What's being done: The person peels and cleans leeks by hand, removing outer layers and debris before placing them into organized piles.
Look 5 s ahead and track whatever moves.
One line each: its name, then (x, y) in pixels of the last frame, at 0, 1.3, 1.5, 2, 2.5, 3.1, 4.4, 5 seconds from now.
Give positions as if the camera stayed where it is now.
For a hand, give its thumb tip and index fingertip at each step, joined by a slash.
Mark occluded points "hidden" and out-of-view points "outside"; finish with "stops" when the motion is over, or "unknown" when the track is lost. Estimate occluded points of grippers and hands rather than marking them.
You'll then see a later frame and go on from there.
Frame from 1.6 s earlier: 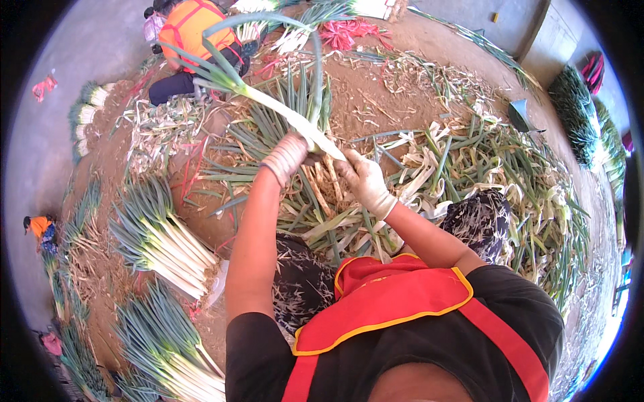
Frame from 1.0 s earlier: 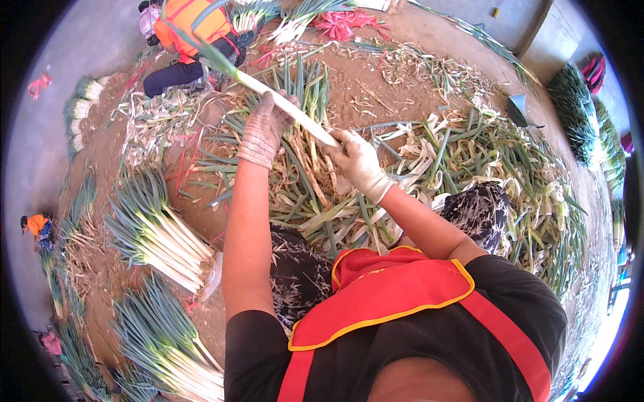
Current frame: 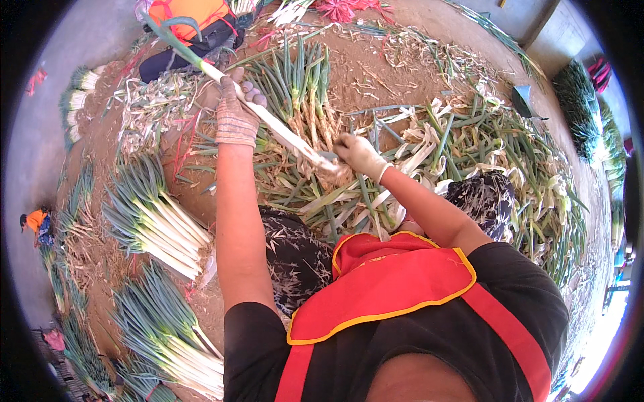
long leek with white stalk: (241, 95) (189, 148) (200, 130) (240, 78) (335, 10) (396, 75) (114, 190) (148, 240)
bunch of peeled leek skins: (330, 163) (430, 153) (406, 158) (300, 168) (386, 110) hidden hidden hidden
torn green leek leaf piece: hidden hidden hidden hidden hidden hidden (426, 73) (424, 86)
left hand: (222, 77)/(240, 70) (168, 131)/(182, 127) (179, 116)/(194, 116) (265, 91)/(262, 90) (287, 99)/(287, 77) (308, 116)/(324, 99) (141, 203)/(137, 199) (182, 250)/(170, 247)
right hand: (335, 146)/(338, 146) (457, 138)/(446, 139) (410, 140)/(402, 133) (303, 163)/(302, 154) (387, 96)/(386, 90) (400, 61)/(395, 75) (410, 80)/(411, 89) (415, 100)/(421, 106)

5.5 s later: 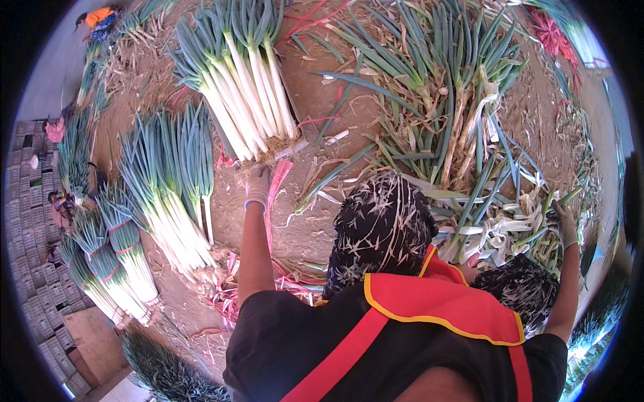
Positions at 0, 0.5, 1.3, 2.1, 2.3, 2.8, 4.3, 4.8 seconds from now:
slender leek with forked green leaves: hidden hidden hidden hidden hidden hidden (495, 92) (535, 95)
torn green leek leaf piece: (567, 197) (566, 200) (550, 195) (549, 197) (550, 203) (530, 200) hidden hidden
left hand: (267, 166)/(267, 167) (252, 139)/(246, 142) (266, 144)/(248, 141) (259, 121)/(249, 107) (267, 123)/(253, 104) (284, 119)/(271, 96) (366, 135)/(354, 120) (419, 104)/(412, 94)
right hand: (555, 200)/(553, 205) (553, 207)/(550, 213) (548, 205)/(545, 208) (548, 207)/(544, 214) (547, 212)/(546, 206) (529, 212)/(528, 203) (470, 142)/(479, 143) (518, 140)/(513, 138)

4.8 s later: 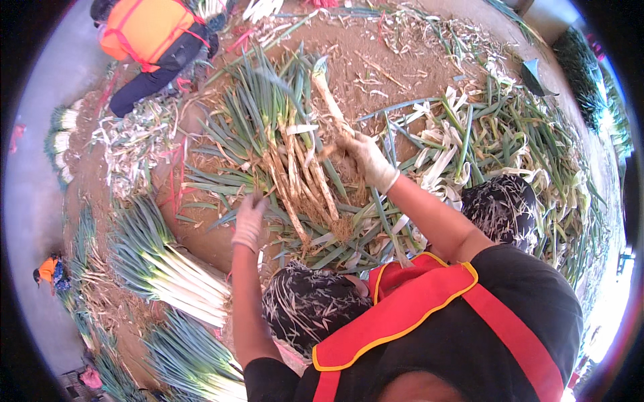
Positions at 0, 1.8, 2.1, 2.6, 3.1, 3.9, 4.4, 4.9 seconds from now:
slender leek with forked green leaves: (321, 82) (225, 150) (201, 174) (208, 190) (176, 171) (185, 181) (171, 160) (206, 177)
thin strip of leek skin: hidden hidden hidden hidden (371, 234) (352, 241) (329, 260) (321, 259)
left hand: (267, 200)/(260, 194) (187, 158)/(204, 144) (156, 170)/(175, 153) (155, 178)/(165, 170) (173, 167)/(171, 164) (172, 169)/(172, 169) (173, 163)/(183, 155) (185, 159)/(194, 161)
right hand: (341, 139)/(338, 142) (280, 193)/(263, 175) (348, 225)/(338, 232) (335, 235)/(321, 253) (347, 206)/(345, 188) (350, 208)/(349, 195) (298, 226)/(287, 208) (303, 235)/(300, 221)

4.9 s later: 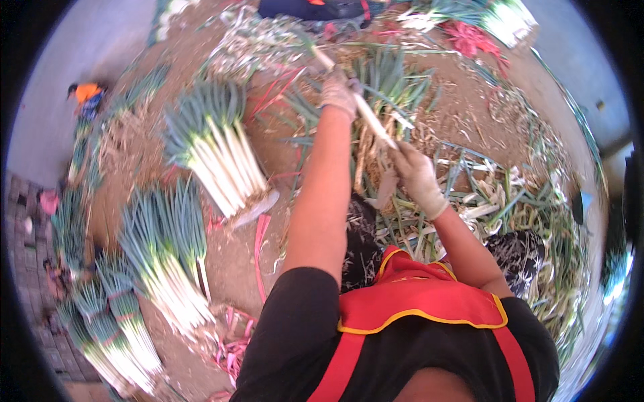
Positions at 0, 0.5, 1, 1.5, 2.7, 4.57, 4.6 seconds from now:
slender leek with forked green leaves: (344, 82) (275, 78) (217, 135) (231, 141) (230, 142) hidden hidden
thick leek with broad green leaves: hidden hidden hidden hidden (380, 143) (400, 135) (399, 134)
thin strip of leek skin: (387, 186) (422, 230) (423, 236) (421, 241) (414, 246) hidden hidden
left hand: (335, 63)/(339, 70) (274, 70)/(276, 73) (229, 140)/(226, 141) (240, 146)/(232, 143) (233, 162)/(232, 164) (284, 204)/(276, 198) (282, 206)/(275, 200)
right hand: (392, 156)/(391, 151) (433, 209)/(430, 203) (426, 218)/(426, 221) (425, 226)/(427, 229) (415, 230)/(418, 238) (393, 181)/(398, 183) (389, 183)/(395, 184)

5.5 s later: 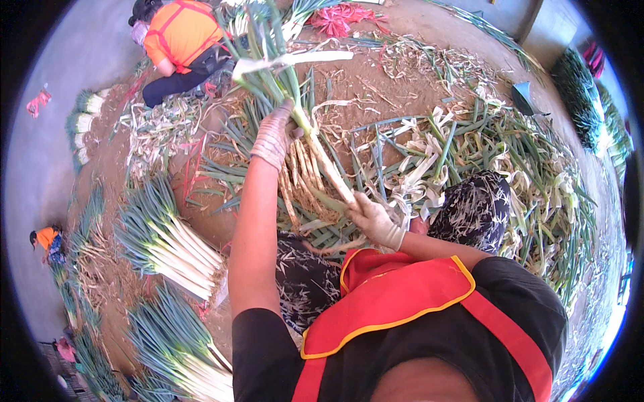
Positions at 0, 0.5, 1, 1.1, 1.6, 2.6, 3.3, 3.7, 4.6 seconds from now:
thick leek with broad green leaves: (300, 121) (278, 129) (265, 105) (263, 101) (281, 134) (249, 132) (269, 87) (257, 124) (254, 128)
left hand: (289, 103)/(295, 109) (274, 124)/(272, 115) (338, 153)/(342, 151) (327, 162)/(329, 163) (252, 112)/(257, 106) (217, 109)/(233, 111) (273, 153)/(270, 156) (236, 111)/(249, 107) (235, 120)/(243, 112)
right hand: (348, 209)/(350, 191) (333, 187)/(331, 181) (327, 159)/(318, 171) (325, 154)/(320, 163) (309, 150)/(315, 141) (315, 181)/(309, 181) (343, 151)/(333, 160) (324, 189)/(327, 183) (312, 184)/(320, 183)

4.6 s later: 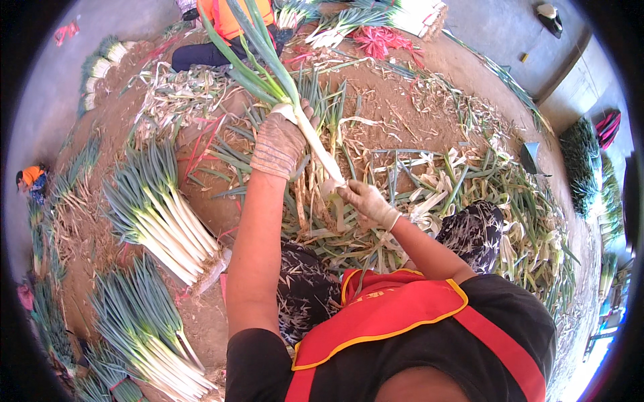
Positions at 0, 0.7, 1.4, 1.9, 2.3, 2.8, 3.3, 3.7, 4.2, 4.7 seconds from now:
thick leek with broad green leaves: (300, 119) (325, 87) (314, 98) (300, 121) (300, 127) (299, 129) (264, 127) (274, 130) (274, 130) (282, 135)
left hand: (288, 103)/(299, 99) (330, 182)/(328, 188) (309, 160)/(306, 177) (291, 108)/(301, 103) (291, 113)/(298, 105) (281, 110)/(291, 108) (237, 109)/(255, 107) (250, 98)/(266, 103) (255, 102)/(275, 98) (264, 99)/(284, 94)
right hand: (341, 191)/(345, 192) (341, 146)/(338, 138) (338, 162)/(340, 146) (323, 182)/(326, 165) (323, 181)/(320, 174) (309, 140)/(309, 132) (348, 177)/(348, 175) (291, 156)/(294, 138) (300, 148)/(293, 151) (297, 141)/(297, 134)

